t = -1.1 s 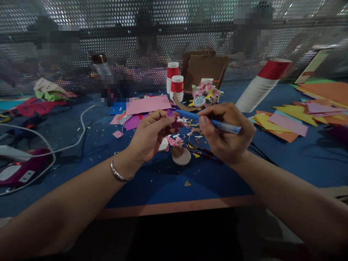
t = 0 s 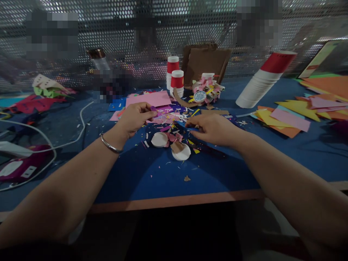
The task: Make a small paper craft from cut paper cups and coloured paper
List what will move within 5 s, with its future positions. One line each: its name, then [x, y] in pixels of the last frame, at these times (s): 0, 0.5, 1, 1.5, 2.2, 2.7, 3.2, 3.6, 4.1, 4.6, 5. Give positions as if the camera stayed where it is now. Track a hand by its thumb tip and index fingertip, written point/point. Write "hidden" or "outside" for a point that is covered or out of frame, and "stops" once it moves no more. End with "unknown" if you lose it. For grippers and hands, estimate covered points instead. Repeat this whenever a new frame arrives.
small purple paper strip: [153, 109] [159, 111] [163, 113] [159, 117] [167, 148] stops
small brown cardboard piece: [177, 147] [177, 147] [177, 147] [177, 147] [178, 147] [181, 141] [177, 129] [174, 119] [180, 122] stops
dark blue hot glue gun: [233, 120] [229, 120] [226, 120] [224, 120] [226, 118] [224, 116] [222, 113] [216, 111] [212, 111] stops
left hand: [160, 113]/[155, 114] [164, 113]/[161, 118] [169, 116]/[165, 117] [163, 121]/[163, 117] [170, 141]/[172, 140] [181, 143]/[181, 139] [179, 124]/[177, 125] [173, 126]/[168, 110] [177, 125]/[175, 120] [178, 126]/[173, 121] [178, 126]/[173, 122]
right hand: [193, 131]/[186, 128] [211, 118]/[209, 114] [223, 126]/[234, 119] [224, 128]/[234, 119] [227, 126]/[236, 117] [227, 124]/[236, 116] [222, 123]/[231, 114] [219, 124]/[229, 113] [215, 124]/[225, 116] [217, 123]/[227, 118] [218, 122]/[228, 120]

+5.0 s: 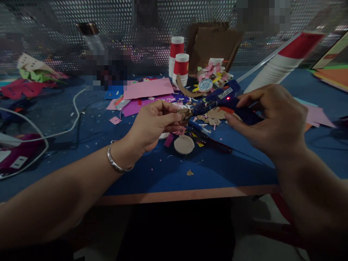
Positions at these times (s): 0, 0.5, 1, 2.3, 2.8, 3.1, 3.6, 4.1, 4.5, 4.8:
small brown cardboard piece: [185, 114] [184, 114] [186, 124] [187, 124] [186, 124] [184, 123] [181, 110] [177, 106] [176, 104] [167, 98]
dark blue hot glue gun: [222, 98] [222, 98] [223, 97] [224, 97] [224, 97] [225, 95] [233, 89] [246, 100] [236, 106] [234, 110]
left hand: [181, 117]/[176, 111] [180, 115]/[176, 111] [183, 121]/[182, 117] [193, 126]/[186, 116] [192, 125]/[186, 116] [190, 124]/[185, 114] [187, 114]/[179, 103] [177, 110]/[171, 98] [172, 107]/[167, 97] [165, 101]/[159, 91]
right hand: [227, 113]/[239, 111] [227, 113]/[240, 111] [228, 112]/[242, 110] [226, 112]/[243, 112] [228, 111]/[243, 113] [229, 110]/[244, 113] [235, 107]/[248, 110] [244, 109]/[257, 103] [232, 112]/[241, 110] [185, 133]/[188, 133]

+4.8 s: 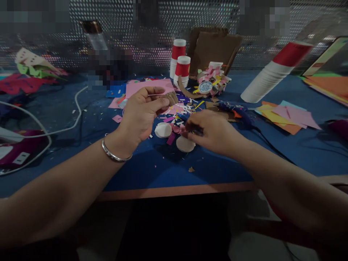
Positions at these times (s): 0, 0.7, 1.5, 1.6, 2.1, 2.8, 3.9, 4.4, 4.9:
small purple paper strip: [171, 138] [170, 139] [182, 126] [182, 126] [183, 124] [186, 120] [187, 123] [187, 123] [190, 117]
small brown cardboard piece: [172, 98] [173, 107] hidden hidden hidden hidden hidden hidden hidden
left hand: [170, 101]/[164, 92] [170, 109]/[166, 97] [181, 125]/[184, 121] [182, 126]/[185, 122] [184, 126]/[184, 121] [188, 127]/[184, 117] [186, 119]/[184, 123] [187, 126]/[185, 123] [186, 127]/[185, 119]
right hand: [186, 132]/[189, 132] [172, 140]/[174, 134] [186, 123]/[190, 122] [186, 123]/[189, 122] [187, 124]/[190, 122] [183, 123]/[191, 120] [185, 125]/[192, 121] [185, 125]/[190, 120] [184, 126]/[188, 119]

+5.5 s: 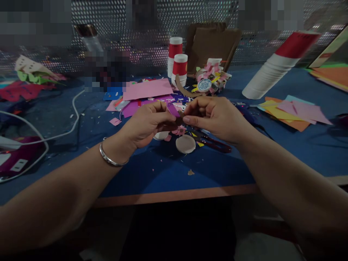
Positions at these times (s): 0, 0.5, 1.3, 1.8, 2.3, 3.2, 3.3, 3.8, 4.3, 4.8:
small purple paper strip: [173, 110] [173, 110] [151, 100] [146, 96] [152, 96] [152, 99] [153, 100] [158, 103] [170, 110] [172, 114]
small brown cardboard piece: [179, 119] [183, 117] [162, 99] [156, 92] [162, 93] [162, 97] [163, 98] [168, 102] [181, 110] [184, 115]
dark blue hot glue gun: [244, 110] [244, 110] [244, 110] [244, 110] [244, 110] [244, 110] [244, 110] [240, 108] [239, 107] [242, 99]
left hand: [178, 119]/[175, 115] [186, 119]/[177, 110] [171, 102]/[155, 88] [168, 96]/[148, 83] [175, 97]/[155, 82] [169, 104]/[152, 85] [171, 105]/[153, 86] [174, 109]/[160, 91] [183, 119]/[174, 96] [186, 125]/[182, 99]
right hand: [181, 122]/[186, 118] [187, 118]/[188, 117] [186, 116]/[184, 115] [169, 118]/[169, 118] [171, 114]/[170, 115] [191, 109]/[189, 111] [195, 114]/[194, 116] [217, 117]/[212, 115] [233, 118]/[246, 109] [242, 113]/[255, 103]

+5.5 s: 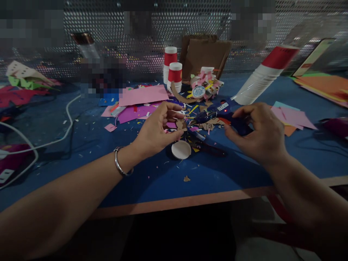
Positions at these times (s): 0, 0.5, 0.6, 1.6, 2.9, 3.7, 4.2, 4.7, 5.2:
dark blue hot glue gun: [219, 111] [220, 110] [220, 110] [222, 109] [235, 115] stops
left hand: [184, 135]/[180, 111] [185, 137]/[184, 112] [185, 137]/[184, 113] [186, 135]/[183, 111] [185, 129]/[176, 108] [182, 137]/[184, 114] [184, 141]/[192, 119] [189, 136]/[189, 117] [188, 136]/[189, 117]
right hand: [226, 125]/[235, 119] [227, 124]/[234, 122] [227, 124]/[234, 122] [228, 123]/[236, 124] [197, 129]/[193, 128] [191, 131]/[195, 134] [189, 135]/[197, 136] [188, 136]/[197, 137] [186, 136]/[193, 135]

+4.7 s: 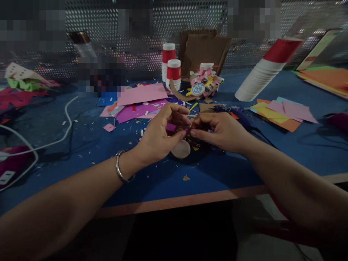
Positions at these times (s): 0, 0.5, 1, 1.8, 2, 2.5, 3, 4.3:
small purple paper strip: [171, 127] [171, 128] [173, 128] [178, 120] [173, 123] [174, 120] [170, 118] [181, 112]
small brown cardboard piece: [182, 128] [182, 128] [185, 129] [188, 123] [185, 125] [187, 122] [183, 119] [194, 114]
small purple paper strip: [189, 130] [188, 130] hidden hidden hidden [198, 123] [194, 120] [203, 115]
left hand: [188, 135]/[187, 115] [187, 135]/[187, 115] [185, 134]/[190, 114] [193, 129]/[183, 117] [192, 124]/[181, 115] [187, 131]/[175, 107] [185, 129]/[174, 106] [175, 132]/[167, 134]
right hand: [187, 135]/[196, 135] [185, 135]/[193, 134] [188, 133]/[194, 137] [195, 127]/[196, 128] [194, 130]/[192, 131] [197, 127]/[193, 117] [201, 125]/[197, 125] [200, 114]/[206, 124]

